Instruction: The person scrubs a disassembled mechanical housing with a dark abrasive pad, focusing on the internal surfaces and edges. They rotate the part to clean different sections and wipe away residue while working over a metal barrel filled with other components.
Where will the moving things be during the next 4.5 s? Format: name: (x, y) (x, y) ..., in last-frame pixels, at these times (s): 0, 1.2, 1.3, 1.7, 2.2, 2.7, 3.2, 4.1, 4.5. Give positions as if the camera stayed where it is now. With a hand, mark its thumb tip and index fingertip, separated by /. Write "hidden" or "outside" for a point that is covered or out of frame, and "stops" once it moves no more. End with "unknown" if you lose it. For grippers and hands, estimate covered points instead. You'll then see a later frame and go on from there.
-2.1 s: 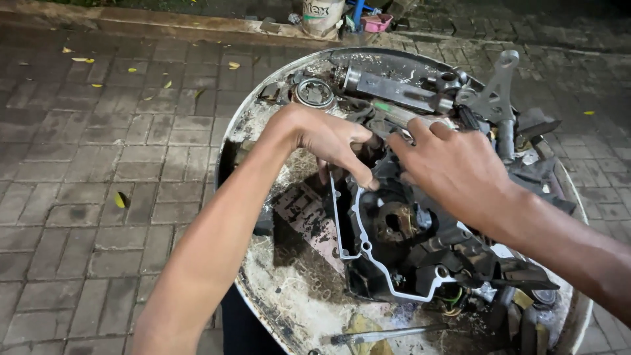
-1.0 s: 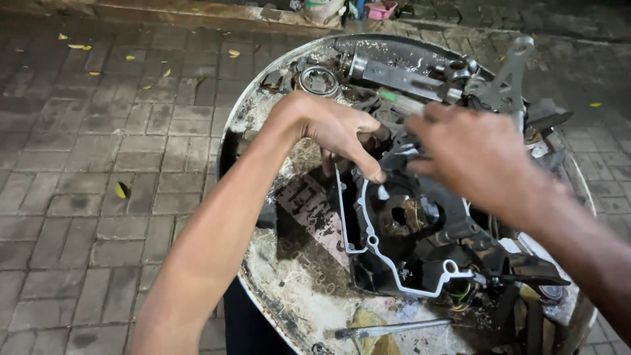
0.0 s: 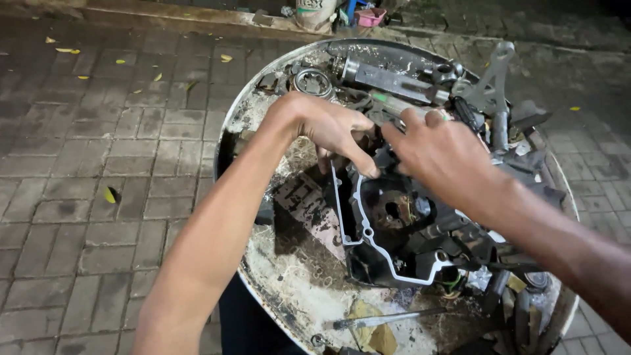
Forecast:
black metal engine housing: (414, 220) (411, 220) (413, 221) (411, 217) (408, 220) (410, 222) (405, 217) stops
dark abrasive pad: (388, 158) (394, 147) (391, 154) (389, 150) (391, 152) (399, 154) (419, 133) (404, 145) (396, 146)
left hand: (368, 177)/(369, 124) (366, 176)/(363, 150) (363, 175)/(363, 144) (366, 173)/(361, 147) (363, 180)/(367, 132) (363, 182)/(363, 131) (362, 171)/(360, 154) (366, 163)/(360, 158) (377, 159)/(371, 143)
right hand: (413, 158)/(402, 120) (406, 159)/(372, 124) (411, 171)/(397, 130) (403, 166)/(398, 122) (403, 167)/(403, 134) (412, 164)/(410, 116) (413, 145)/(415, 136) (408, 170)/(413, 125) (415, 158)/(420, 129)

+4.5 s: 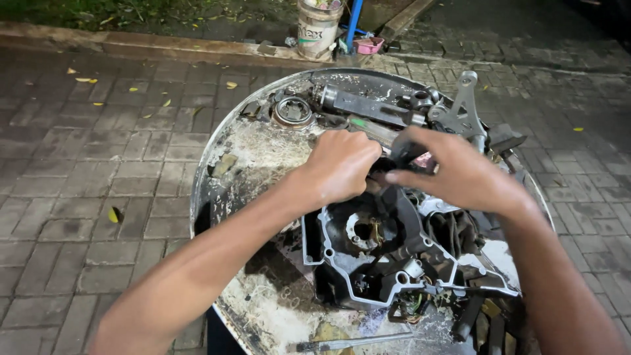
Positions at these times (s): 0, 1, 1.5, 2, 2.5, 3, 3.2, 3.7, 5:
dark abrasive pad: (383, 168) (380, 169) (382, 168) (374, 167) (373, 168) (369, 175) (375, 170) (378, 169) (368, 164)
left hand: (364, 180)/(358, 164) (377, 173)/(362, 158) (373, 182)/(365, 164) (352, 170)/(353, 171) (340, 174)/(347, 177) (340, 177)/(356, 185) (360, 173)/(355, 160) (375, 183)/(359, 158) (366, 189)/(364, 165)
right hand: (397, 181)/(402, 152) (396, 172)/(399, 142) (396, 167)/(396, 138) (392, 166)/(395, 140) (389, 159)/(398, 143) (383, 166)/(391, 145) (388, 163)/(392, 140) (387, 172)/(390, 140) (395, 176)/(393, 160)

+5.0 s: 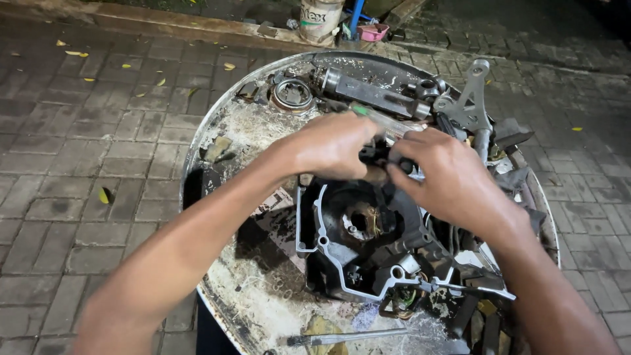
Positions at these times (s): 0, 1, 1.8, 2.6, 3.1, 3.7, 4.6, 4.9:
dark abrasive pad: (371, 155) (388, 161) (384, 165) (384, 160) (386, 166) (385, 173) stops
left hand: (367, 181)/(366, 156) (368, 161)/(373, 153) (360, 156)/(370, 154) (390, 194)/(355, 164) (370, 160)/(374, 151) (356, 165)/(375, 144) (359, 168)/(371, 165) (360, 167)/(372, 169)
right hand: (397, 169)/(397, 153) (401, 153)/(403, 143) (399, 163)/(403, 148) (411, 171)/(402, 155) (391, 192)/(405, 178) (402, 172)/(404, 157) (393, 180)/(401, 131) (396, 179)/(395, 130)

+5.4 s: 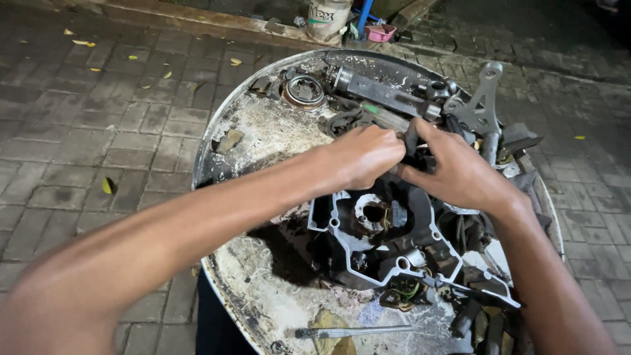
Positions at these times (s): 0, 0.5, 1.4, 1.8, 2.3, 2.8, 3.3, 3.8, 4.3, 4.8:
dark abrasive pad: (391, 174) (391, 171) (384, 165) (386, 159) (389, 152) (391, 146) (386, 154) (381, 153) (384, 152) (390, 152)
left hand: (366, 162)/(379, 166) (374, 158)/(381, 167) (380, 159)/(379, 161) (359, 169)/(368, 163) (364, 163)/(371, 157) (371, 151)/(370, 151) (361, 156)/(368, 151) (358, 154)/(367, 148) (368, 158)/(366, 145) (364, 173)/(362, 151)
right hand: (405, 172)/(409, 130) (404, 172)/(413, 118) (394, 168)/(407, 116) (389, 166)/(407, 148) (395, 165)/(411, 115) (399, 157)/(409, 142) (397, 157)/(412, 116) (393, 159)/(407, 118) (394, 166)/(402, 144) (396, 165)/(402, 144)

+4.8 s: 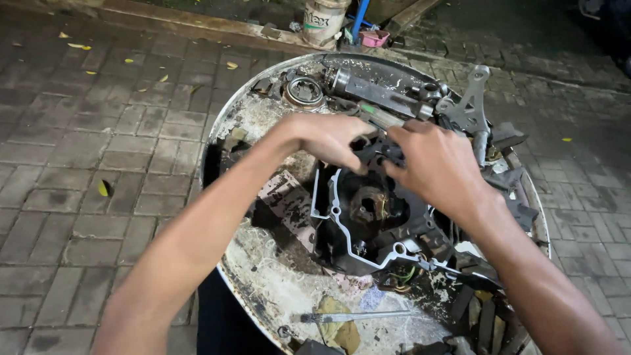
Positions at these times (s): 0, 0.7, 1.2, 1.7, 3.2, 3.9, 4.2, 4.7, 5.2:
left hand: (361, 172)/(359, 151) (361, 177)/(355, 163) (347, 168)/(340, 167) (349, 171)/(335, 169) (346, 163)/(344, 163) (351, 161)/(342, 162) (356, 164)/(339, 165) (366, 166)/(340, 165) (364, 166)/(336, 164)
right hand: (392, 164)/(398, 144) (394, 176)/(391, 139) (390, 163)/(401, 144) (387, 166)/(386, 115) (391, 160)/(371, 129) (390, 160)/(380, 122) (390, 158)/(384, 146) (385, 164)/(377, 142) (390, 162)/(382, 152)

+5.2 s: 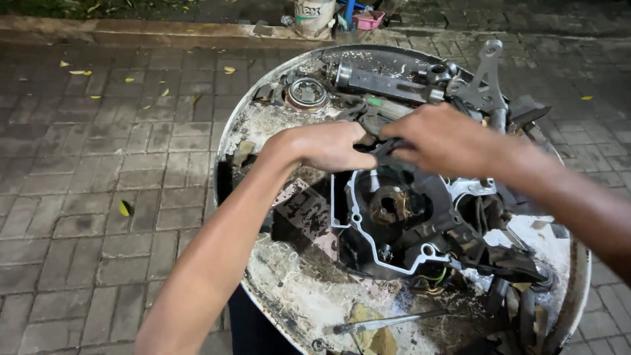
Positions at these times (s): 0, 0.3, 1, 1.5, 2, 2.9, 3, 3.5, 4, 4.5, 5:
left hand: (375, 165)/(346, 165) (375, 168)/(342, 165) (376, 162)/(349, 164) (368, 166)/(346, 162) (370, 167)/(346, 165) (366, 174)/(344, 172) (361, 165)/(350, 172) (363, 169)/(338, 165) (372, 161)/(350, 160) (377, 168)/(344, 168) (376, 176)/(349, 174)
right hand: (401, 157)/(392, 147) (399, 161)/(390, 145) (392, 159)/(390, 140) (397, 156)/(393, 146) (398, 156)/(395, 145) (400, 160)/(392, 137) (401, 146)/(398, 116) (393, 159)/(400, 131) (399, 158)/(390, 133) (397, 165)/(393, 137) (400, 160)/(401, 127)

